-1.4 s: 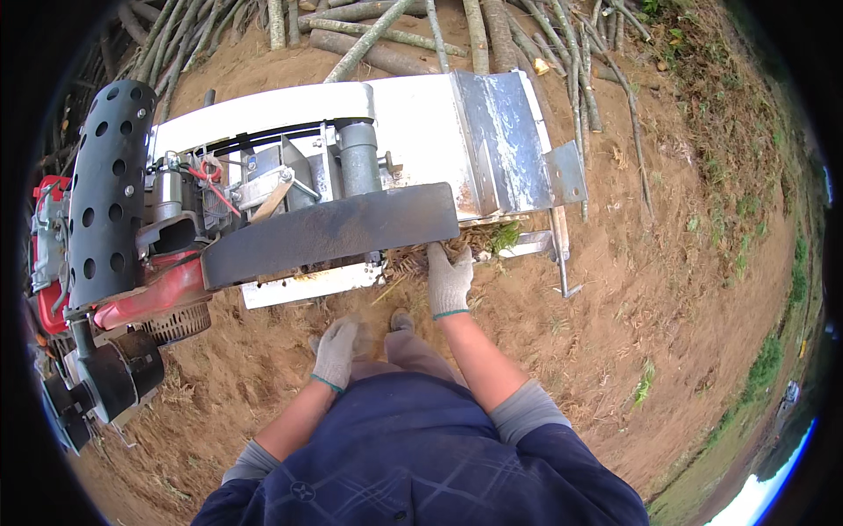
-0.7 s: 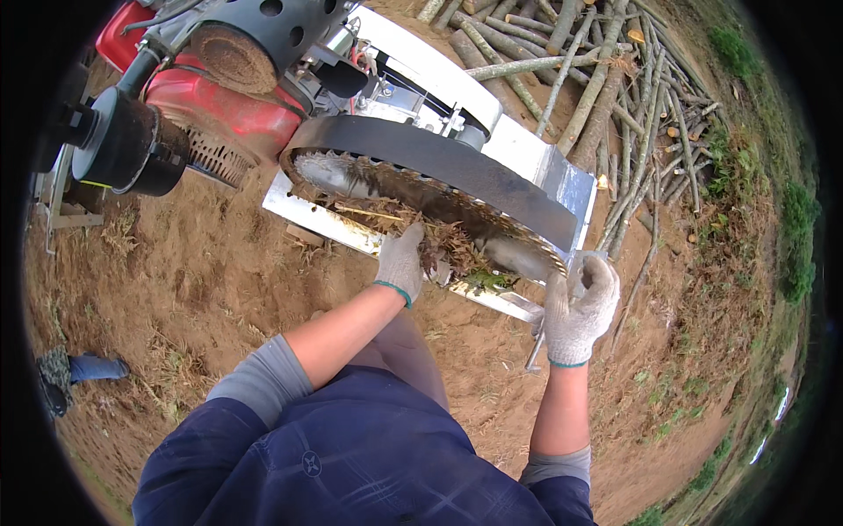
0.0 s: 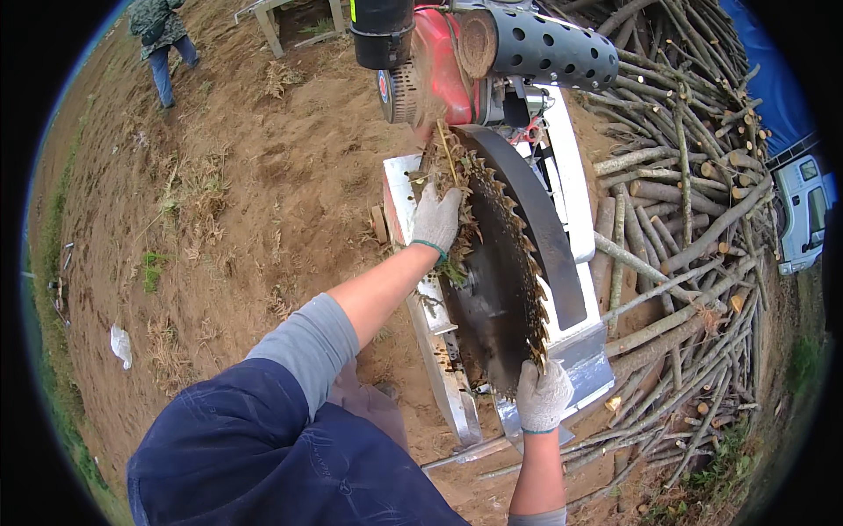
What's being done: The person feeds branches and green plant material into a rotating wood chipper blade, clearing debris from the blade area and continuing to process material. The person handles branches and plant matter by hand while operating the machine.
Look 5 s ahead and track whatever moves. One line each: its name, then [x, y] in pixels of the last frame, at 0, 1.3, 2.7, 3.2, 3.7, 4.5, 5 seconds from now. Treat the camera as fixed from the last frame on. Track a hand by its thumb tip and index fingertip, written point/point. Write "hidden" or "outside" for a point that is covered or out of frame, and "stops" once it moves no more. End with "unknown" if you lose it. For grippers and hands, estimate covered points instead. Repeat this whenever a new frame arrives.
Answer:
bunch of dry and green fern fronds: [450, 191] [425, 204] [446, 300] [450, 361] [480, 336] [428, 202] [447, 157]
left hand: [455, 188]/[445, 185] [439, 211]/[441, 204] [439, 316]/[444, 298] [442, 360]/[443, 358] [484, 342]/[485, 338] [435, 225]/[433, 221] [451, 159]/[445, 156]
right hand: [528, 361]/[536, 366] [531, 391]/[538, 379] [533, 386]/[535, 373] [530, 380]/[534, 367] [523, 378]/[529, 369] [533, 383]/[543, 373] [538, 392]/[546, 376]

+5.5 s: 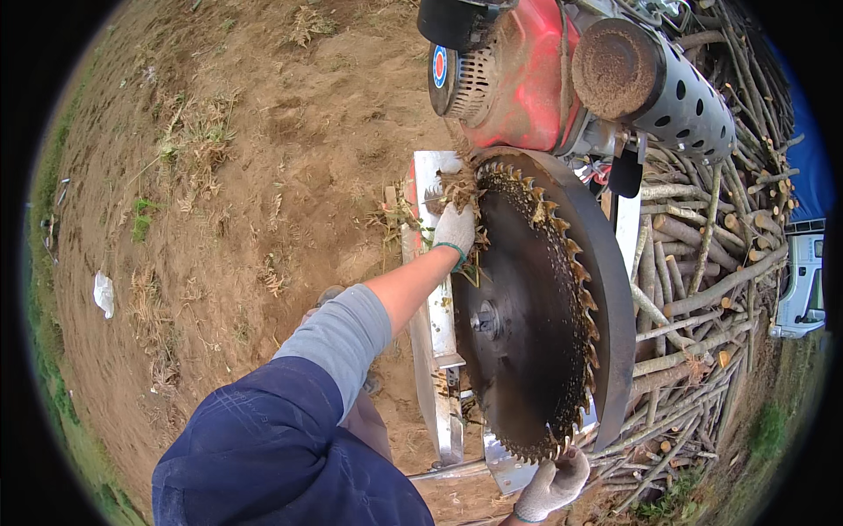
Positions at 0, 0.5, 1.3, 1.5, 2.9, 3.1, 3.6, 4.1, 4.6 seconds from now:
bunch of dry and green fern fronds: [454, 200] [453, 203] [446, 241] [457, 277] [153, 264] [158, 277] [156, 198] [148, 48] outside
left hand: [468, 206]/[459, 209] [457, 216]/[458, 215] [454, 257]/[452, 256] [459, 269]/[463, 267] [133, 275]/[137, 274] [139, 289]/[147, 290] [135, 202]/[136, 211] [138, 52]/[140, 54] outside
right hand: [549, 461]/[571, 449] [551, 433]/[563, 425] [536, 445]/[546, 433] [536, 457]/[555, 448] [356, 228]/[367, 230] [343, 183]/[356, 188] [273, 37]/[281, 41] [286, 31]/[287, 37] outside

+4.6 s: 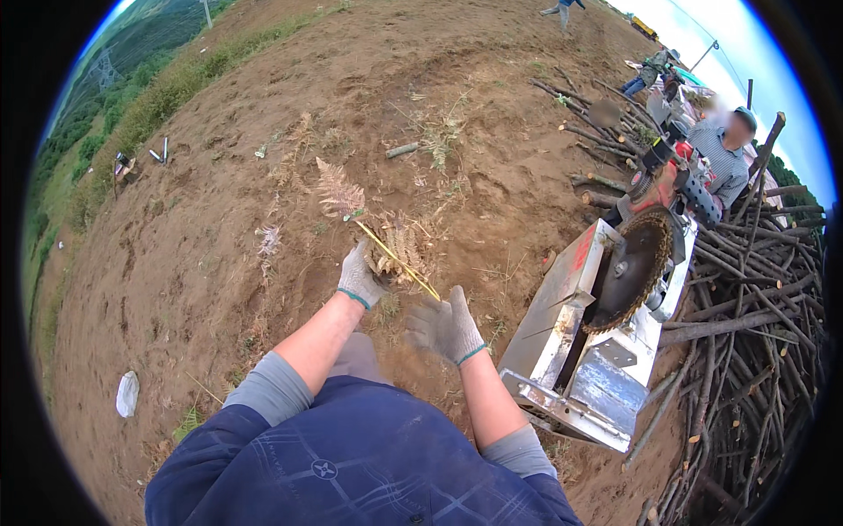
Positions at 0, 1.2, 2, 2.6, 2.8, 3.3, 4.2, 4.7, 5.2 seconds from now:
bunch of dry and green fern fronds: [389, 246] [478, 76] [505, 28] [501, 8] [499, 8] [522, 7] [563, 28] [591, 35] [610, 53]
left hand: [365, 237]/[384, 233] [478, 79]/[478, 80] [499, 24]/[506, 27] [500, 3]/[506, 4] [502, 1]/[507, 2] [520, 3]/[523, 4] [561, 27]/[563, 29] [589, 31]/[592, 32] [608, 48]/[608, 49]
right hand: [451, 290]/[416, 299] [492, 88]/[483, 97] [524, 54]/[522, 56] [510, 19]/[514, 20] [503, 24]/[509, 28] [523, 16]/[523, 16] [569, 28]/[569, 28] [579, 38]/[583, 42] [610, 57]/[610, 57]

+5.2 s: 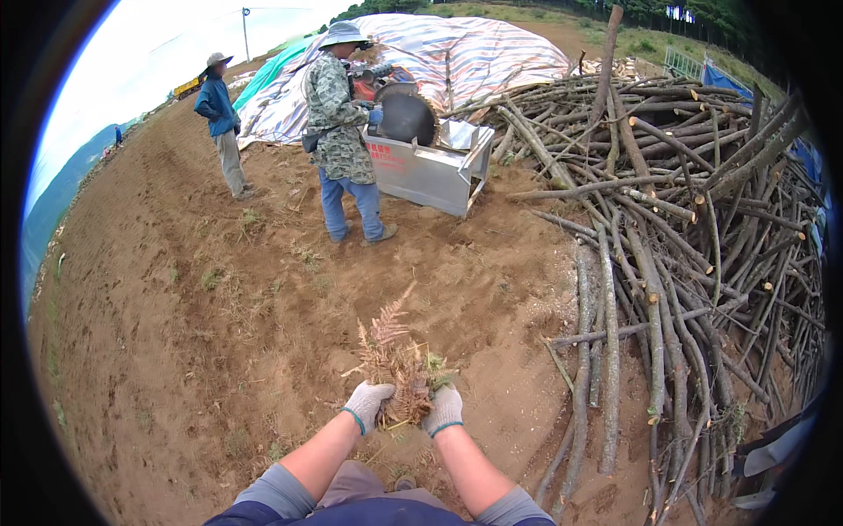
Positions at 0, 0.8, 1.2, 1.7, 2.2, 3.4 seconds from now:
bunch of dry and green fern fronds: [402, 372] [449, 226] [443, 182] [430, 146] [405, 142] [388, 135]
left hand: [387, 383]/[392, 385] [443, 253]/[441, 253] [446, 191]/[447, 196] [433, 148]/[438, 147] [407, 142]/[410, 142] [390, 136]/[390, 139]
right hand: [429, 383]/[420, 376] [441, 229]/[451, 233] [448, 192]/[444, 197] [440, 150]/[441, 153] [445, 114]/[451, 112] [434, 110]/[435, 111]

